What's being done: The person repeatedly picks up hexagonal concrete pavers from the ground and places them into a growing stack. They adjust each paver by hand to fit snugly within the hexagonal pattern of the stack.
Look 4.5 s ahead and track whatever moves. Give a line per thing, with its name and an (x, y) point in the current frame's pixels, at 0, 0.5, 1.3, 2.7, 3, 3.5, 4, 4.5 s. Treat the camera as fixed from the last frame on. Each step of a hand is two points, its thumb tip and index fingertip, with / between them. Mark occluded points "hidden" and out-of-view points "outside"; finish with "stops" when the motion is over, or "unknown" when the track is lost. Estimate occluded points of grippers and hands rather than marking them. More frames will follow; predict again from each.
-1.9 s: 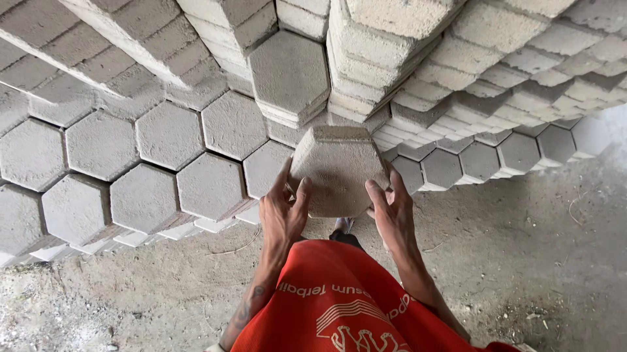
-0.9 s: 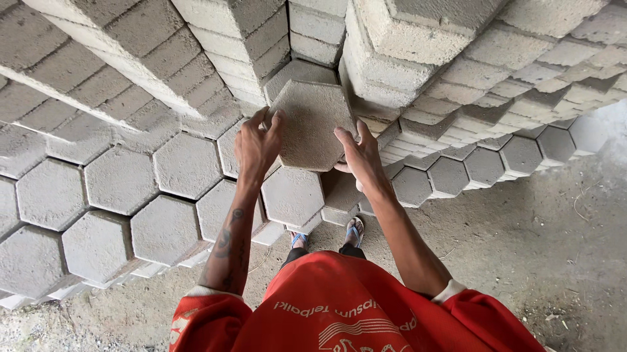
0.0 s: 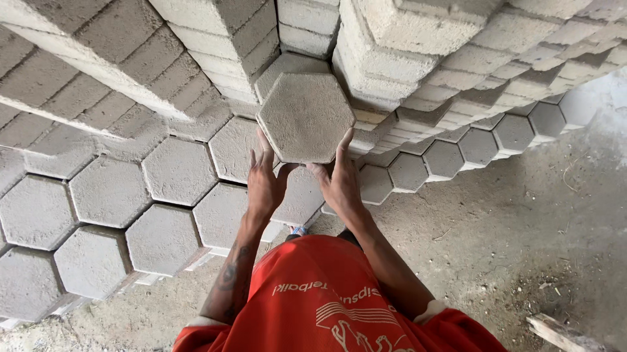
hexagonal concrete paver: (306, 117) (305, 100) (296, 75) (298, 81) (298, 81) (296, 77) (298, 79) (301, 96)
left hand: (299, 164)/(263, 130) (298, 148)/(260, 111) (285, 126)/(252, 90) (291, 144)/(260, 108) (292, 141)/(261, 117) (292, 122)/(251, 78) (292, 122)/(275, 85) (295, 142)/(251, 120)
right hand: (310, 161)/(353, 127) (306, 143)/(351, 108) (293, 120)/(340, 86) (294, 134)/(336, 103) (296, 133)/(334, 103) (298, 137)/(334, 108) (299, 136)/(334, 105) (315, 149)/(340, 114)

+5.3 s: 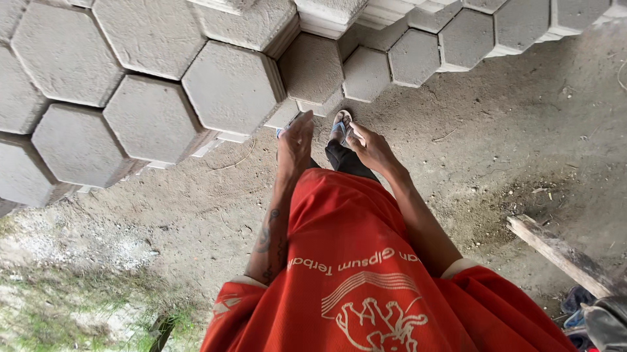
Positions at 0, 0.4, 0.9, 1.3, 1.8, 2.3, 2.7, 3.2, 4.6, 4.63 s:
hexagonal concrete paver: (311, 67) (311, 67) (301, 57) (306, 72) (312, 86) stops
left hand: (311, 123)/(313, 112) (317, 120)/(317, 114) (302, 88)/(303, 95) (301, 97)/(297, 96) (303, 111)/(303, 114) (305, 113)/(305, 116) (307, 113)/(307, 116) (298, 101)/(292, 105) stops
right hand: (348, 137)/(349, 122) (345, 87)/(353, 80) (323, 54)/(333, 55) (331, 79)/(339, 89) (334, 82)/(352, 72) (327, 74)/(328, 47) (327, 74)/(327, 52) (332, 80)/(339, 67) stops

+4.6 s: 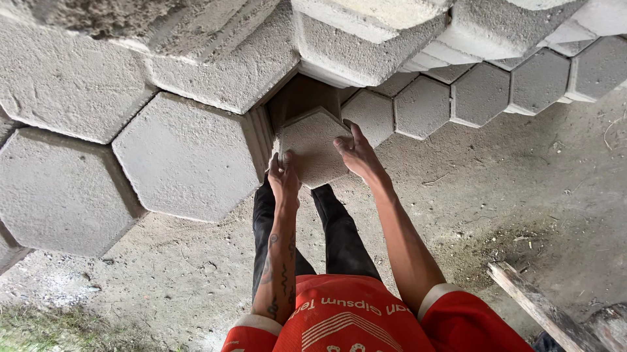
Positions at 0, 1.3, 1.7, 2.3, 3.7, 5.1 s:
hexagonal concrete paver: (315, 148) (325, 338) outside hidden hidden hidden
left hand: (287, 152)/(277, 152) outside/(239, 289) outside/(94, 314) unknown
right hand: (335, 141)/(342, 123) (382, 342)/(390, 283) outside unknown

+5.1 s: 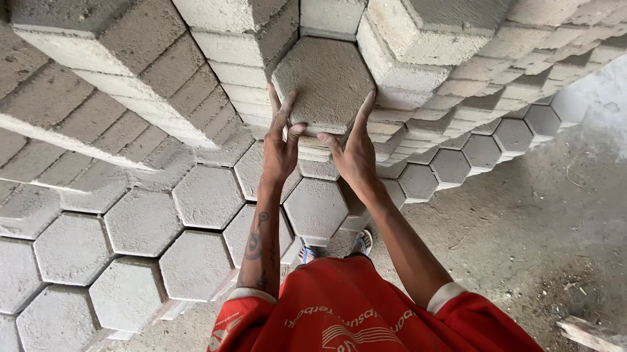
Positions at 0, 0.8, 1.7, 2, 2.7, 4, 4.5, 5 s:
left hand: (306, 123)/(294, 91) (308, 156)/(293, 131) (366, 237)/(361, 228) (371, 257)/(362, 249) (382, 243)/(379, 244) (368, 216)/(366, 220) (351, 216)/(347, 217) (358, 213)/(352, 217)
right hand: (320, 127)/(375, 89) (344, 170)/(358, 145) (397, 233)/(391, 227) (400, 252)/(397, 245) (398, 221)/(397, 221) (376, 184)/(375, 180) (365, 181)/(367, 177) (375, 193)/(375, 185)

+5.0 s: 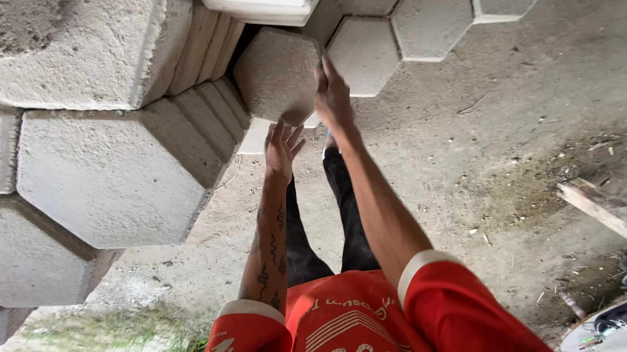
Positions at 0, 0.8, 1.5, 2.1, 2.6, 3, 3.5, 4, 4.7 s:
hexagonal concrete paver: (279, 76) (279, 79) (286, 96) (290, 94) (293, 98) (294, 98) (310, 156) outside hidden
left hand: (281, 120)/(281, 116) (272, 123)/(273, 119) (272, 132)/(269, 128) (277, 126)/(281, 128) (277, 128)/(272, 125) (275, 123)/(258, 116) (286, 166)/(266, 152) outside/(219, 350) unknown
right hand: (320, 67)/(321, 44) (301, 56)/(305, 44) (317, 93)/(323, 90) (319, 77)/(321, 71) (318, 68)/(317, 62) (316, 69)/(313, 63) (325, 138)/(342, 120) outside/(396, 327) unknown

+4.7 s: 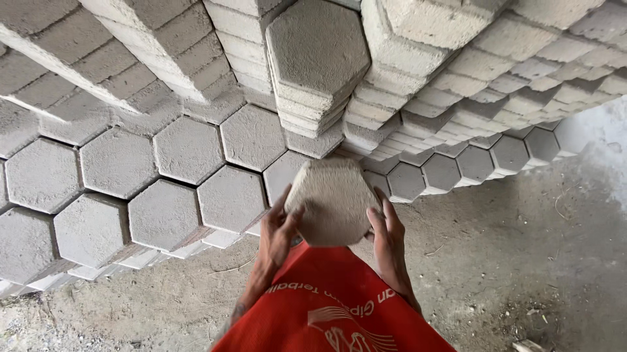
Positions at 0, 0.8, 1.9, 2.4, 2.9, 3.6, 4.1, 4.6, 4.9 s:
hexagonal concrete paver: (333, 205) (331, 95) (329, 42) (318, 15) (317, 19) hidden hidden hidden hidden
left hand: (304, 203)/(290, 183) (304, 77)/(284, 76) (326, 96)/(263, 26) (315, 64)/outside (304, 61)/(253, 7) (331, 235)/(331, 217) (342, 223)/(327, 213) (370, 247)/(354, 235) (371, 239)/(357, 228)
right hand: (370, 205)/(377, 185) (377, 97)/(389, 77) (317, 110)/(386, 72) (310, 80)/(374, 51) (316, 99)/(365, 62) (326, 249)/(332, 233) (375, 234)/(376, 218) (389, 233)/(390, 223) (382, 231)/(382, 223)

